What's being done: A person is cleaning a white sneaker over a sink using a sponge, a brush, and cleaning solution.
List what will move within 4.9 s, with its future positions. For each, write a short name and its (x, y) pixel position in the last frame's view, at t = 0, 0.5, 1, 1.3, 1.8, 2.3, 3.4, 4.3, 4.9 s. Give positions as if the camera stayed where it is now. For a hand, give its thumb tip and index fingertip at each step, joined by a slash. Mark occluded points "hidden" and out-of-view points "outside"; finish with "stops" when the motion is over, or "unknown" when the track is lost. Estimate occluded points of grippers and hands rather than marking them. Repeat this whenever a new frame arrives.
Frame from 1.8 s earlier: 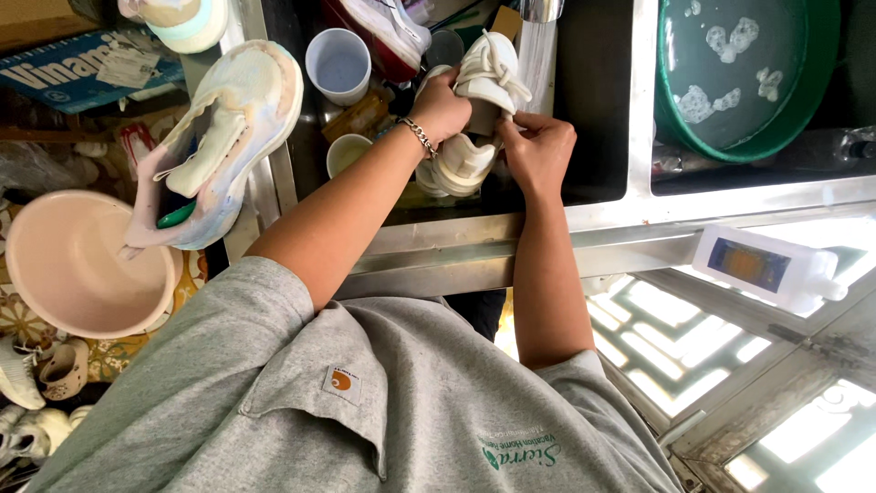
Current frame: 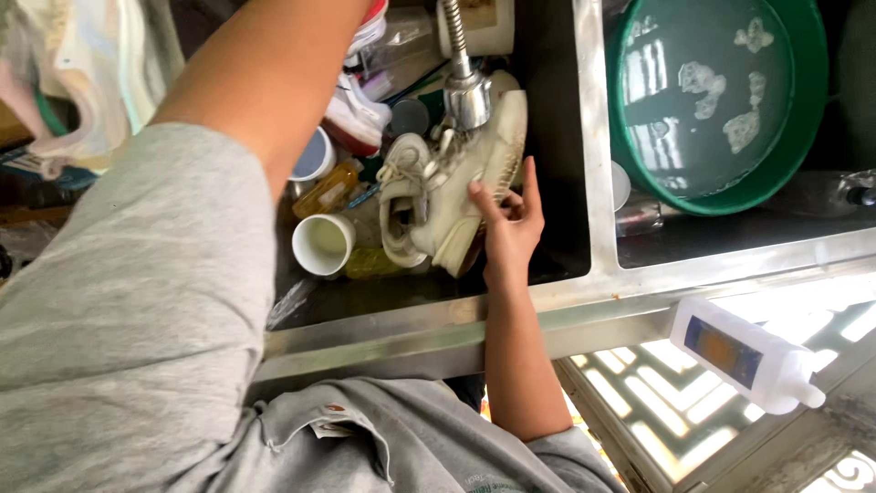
white sneaker: (472, 178) (428, 217) (404, 300) (358, 340) (314, 340) (302, 378) (267, 388) (288, 384) (278, 381)
yellow scrubbing sponge: (463, 112) (463, 112) (463, 112) (463, 112) (463, 112) (463, 112) (447, 110) outside (500, 34)
chrome flexible faucet sprayer: (467, 99) (467, 99) (467, 99) (467, 99) (467, 99) (467, 99) (467, 99) (467, 99) (457, 120)
right hand: (472, 189)/(529, 166) (433, 226)/(468, 182) (381, 343)/(381, 293) (407, 304)/(392, 270) (476, 251)/(470, 235) (475, 255)/(495, 241) (453, 135)/(456, 125) outside (464, 3)/outside

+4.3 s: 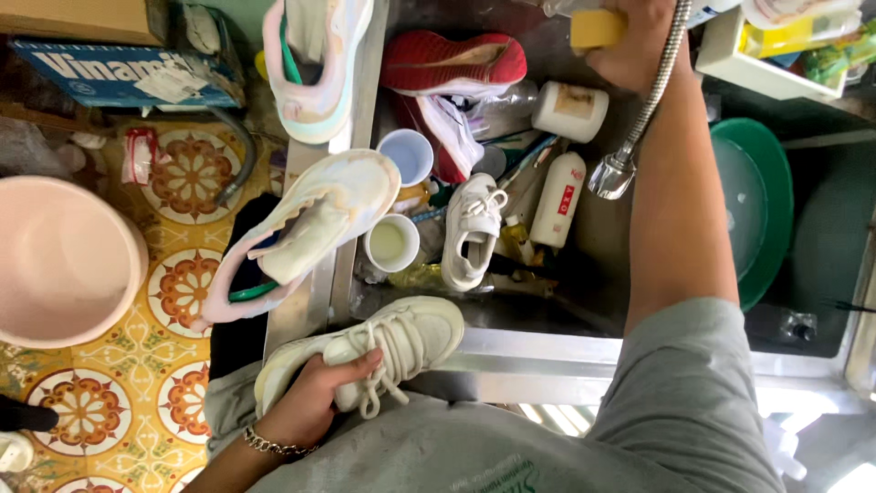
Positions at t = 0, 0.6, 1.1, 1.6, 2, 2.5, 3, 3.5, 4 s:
yellow scrubbing sponge: (598, 29) (673, 119) (581, 112) (583, 115) (586, 177) (465, 215) (453, 204) (462, 301) (435, 304)
chrome flexible faucet sprayer: (612, 175) (593, 168) (493, 130) (494, 131) (505, 137) stops
left hand: (379, 353)/(389, 338) (380, 341)/(393, 328) (381, 339)/(397, 323) (385, 340)/(399, 323) (384, 335)/(401, 320) (390, 329)/(398, 317) (380, 322)/(391, 314) (368, 313)/(384, 316) (361, 308)/(386, 310)
right hand: (593, 50)/(612, 31) (677, 91)/(645, 72) (521, 96)/(539, 92) (526, 101)/(545, 90) (549, 151)/(566, 133) (460, 228)/(469, 211) (457, 216)/(460, 204) (450, 320)/(451, 305) (428, 330)/(425, 305)

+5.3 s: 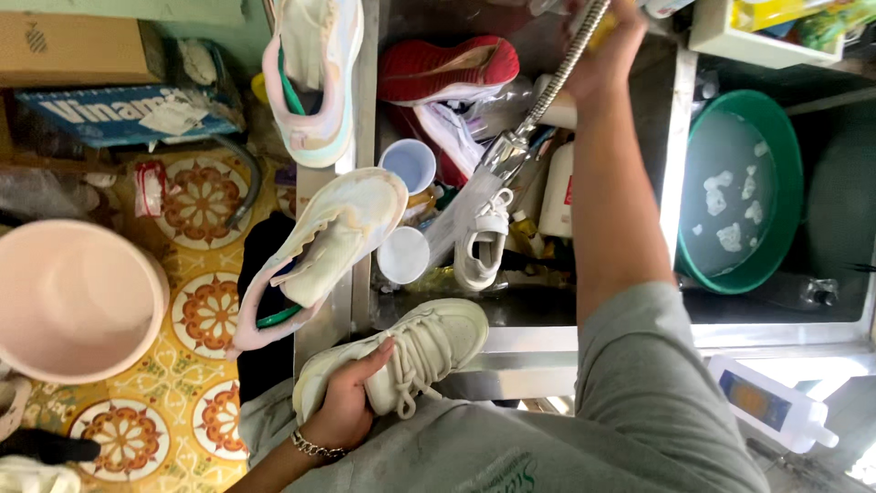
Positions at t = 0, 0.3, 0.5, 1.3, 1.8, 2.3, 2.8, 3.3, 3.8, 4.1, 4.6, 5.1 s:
white sneaker: (394, 359) (392, 347) (383, 347) (384, 358) (406, 327) (433, 318) (436, 310) (437, 313) (438, 314) (439, 304) (436, 301) (463, 332)
yellow scrubbing sponge: (598, 27) hidden hidden hidden (529, 254) (494, 332) (449, 360) (513, 313) (478, 352) (456, 353) (522, 315) (469, 351)
left hand: (387, 344)/(403, 333) (390, 335)/(407, 336) (388, 329)/(406, 330) (391, 336)/(407, 331) (455, 388)/(445, 361) (483, 375)/(469, 358) (480, 385)/(467, 375) (493, 386)/(472, 356) (485, 385)/(470, 361) (463, 379)/(454, 366) (473, 375)/(466, 351) (428, 318)/(478, 312)
right hand: outside (505, 58)/(498, 54) (495, 130)/(491, 118) (387, 250)/(390, 242) (534, 259)/(550, 229) (481, 355)/(489, 317) (467, 378)/(464, 358) (495, 336)/(497, 318) (475, 371)/(479, 337) (461, 367)/(465, 342) (499, 332)/(511, 306) (474, 369)/(480, 334)

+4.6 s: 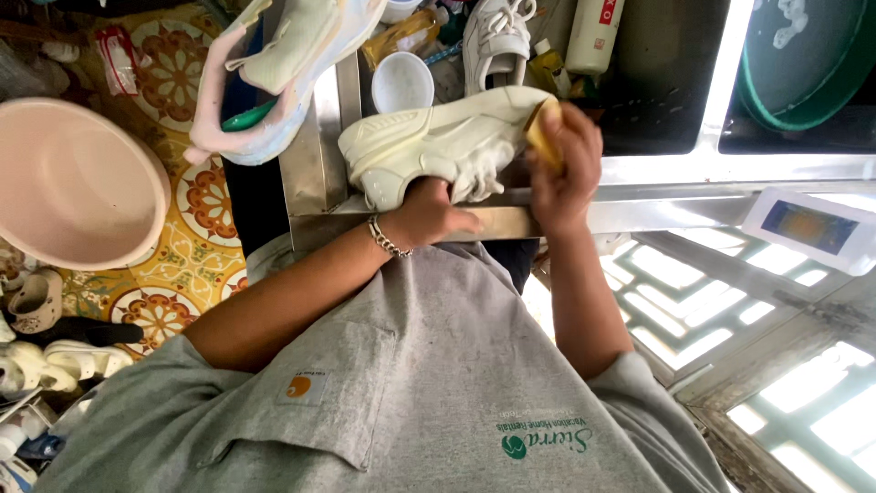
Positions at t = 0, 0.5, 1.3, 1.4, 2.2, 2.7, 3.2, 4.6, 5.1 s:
white sneaker: (445, 144) (475, 140) (454, 153) (455, 147) (450, 153) (451, 154) (454, 151) (454, 157) (457, 158)
yellow scrubbing sponge: (545, 136) (485, 172) (516, 143) (487, 169) (503, 174) (514, 162) (460, 206) (510, 142) (603, 120)
left hand: (489, 223)/(480, 199) (431, 118)/(493, 119) (461, 134)/(472, 126) (464, 139)/(469, 130) (446, 162)/(449, 154) (448, 167)/(453, 155) (448, 164)/(454, 166) (452, 161)/(461, 148) (449, 156)/(458, 142)
right hand: (517, 158)/(532, 127) (489, 191)/(495, 150) (496, 174)/(506, 139) (487, 189)/(494, 152) (487, 203)/(495, 179) (503, 181)/(501, 162) (471, 218)/(464, 200) (505, 167)/(497, 149) (543, 140)/(550, 128)

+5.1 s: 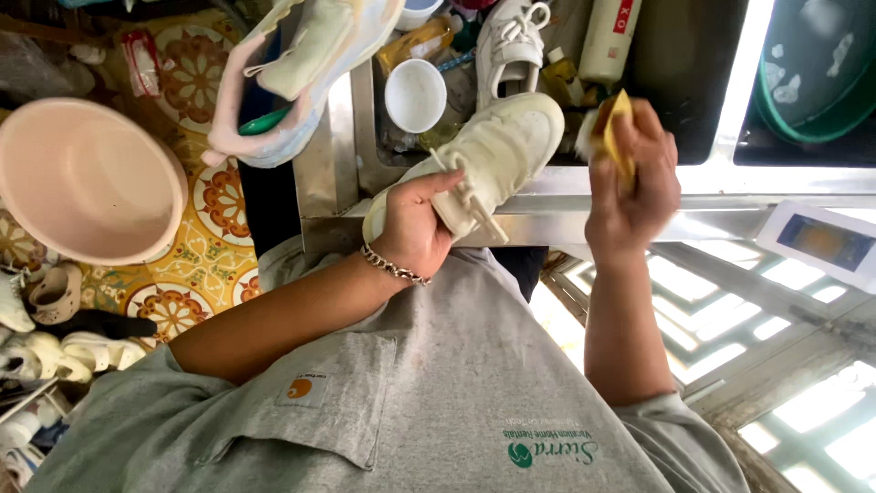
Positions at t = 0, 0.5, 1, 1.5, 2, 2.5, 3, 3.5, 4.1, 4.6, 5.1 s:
white sneaker: (469, 167) (462, 160) (444, 184) (427, 196) (402, 194) (379, 202) (440, 168) (465, 152) (463, 147) (467, 142) (459, 148)
yellow scrubbing sponge: (615, 137) (496, 144) (618, 103) (585, 101) (552, 99) stops
black scrub brush: hidden hidden hidden hidden (586, 62) (426, 112) (603, 91) (512, 135) (528, 131) (496, 175) (520, 153)
left hand: (461, 166)/(470, 152) (479, 139)/(487, 137) (452, 177)/(453, 169) (428, 194)/(432, 183) (418, 187)/(421, 182) (384, 186)/(390, 182) (427, 146)/(443, 134) (443, 103)/(470, 110) (448, 107)/(469, 117) (470, 118)/(474, 124) (468, 114)/(476, 132)
right hand: (554, 153)/(562, 142) (509, 156)/(505, 136) (611, 119)/(613, 99) (549, 133)/(569, 121) (586, 100)/(609, 98) (439, 106)/(437, 107) (596, 154)/(620, 104) (526, 180)/(525, 167) (543, 175)/(541, 157) (536, 210)/(533, 208) (535, 201)/(533, 191)

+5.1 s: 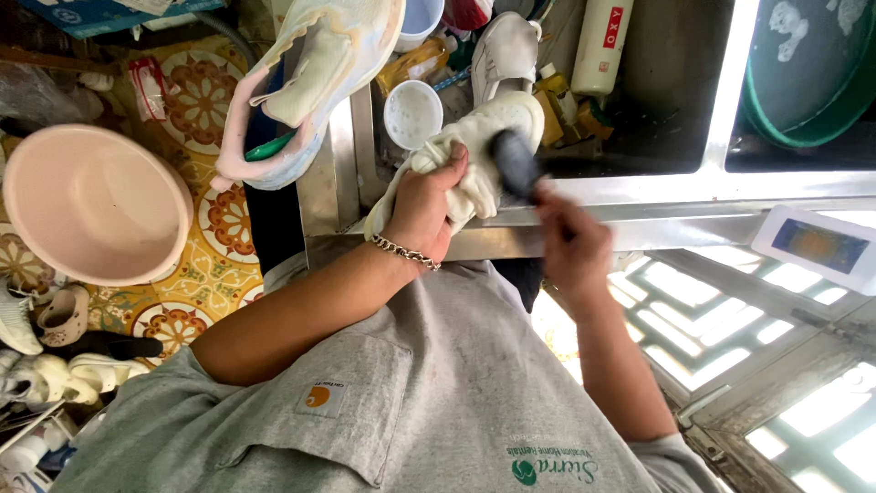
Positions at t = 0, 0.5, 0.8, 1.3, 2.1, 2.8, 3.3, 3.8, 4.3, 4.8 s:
white sneaker: (458, 164) (464, 170) (465, 170) (472, 173) (470, 187) (471, 193) stops
black scrub brush: (517, 167) (513, 176) (507, 180) (477, 203) (537, 153) (508, 175) (502, 193) (521, 174) (486, 202) (517, 174)
left hand: (466, 131)/(474, 148) (469, 159)/(472, 172) (460, 156)/(473, 151) (450, 156)/(464, 179) (424, 154)/(476, 156) (382, 141)/(489, 154) (390, 143)/(485, 151) (388, 144)/(477, 144) (387, 142)/(484, 157) (386, 141)/(479, 146)
right hand: (534, 212)/(531, 203) (541, 210)/(540, 206) (535, 211)/(533, 199) (522, 227)/(515, 223) (555, 205)/(551, 198) (539, 220)/(531, 215) (535, 224)/(534, 218) (550, 215)/(542, 214) (528, 230)/(523, 227) (537, 221)/(530, 216)

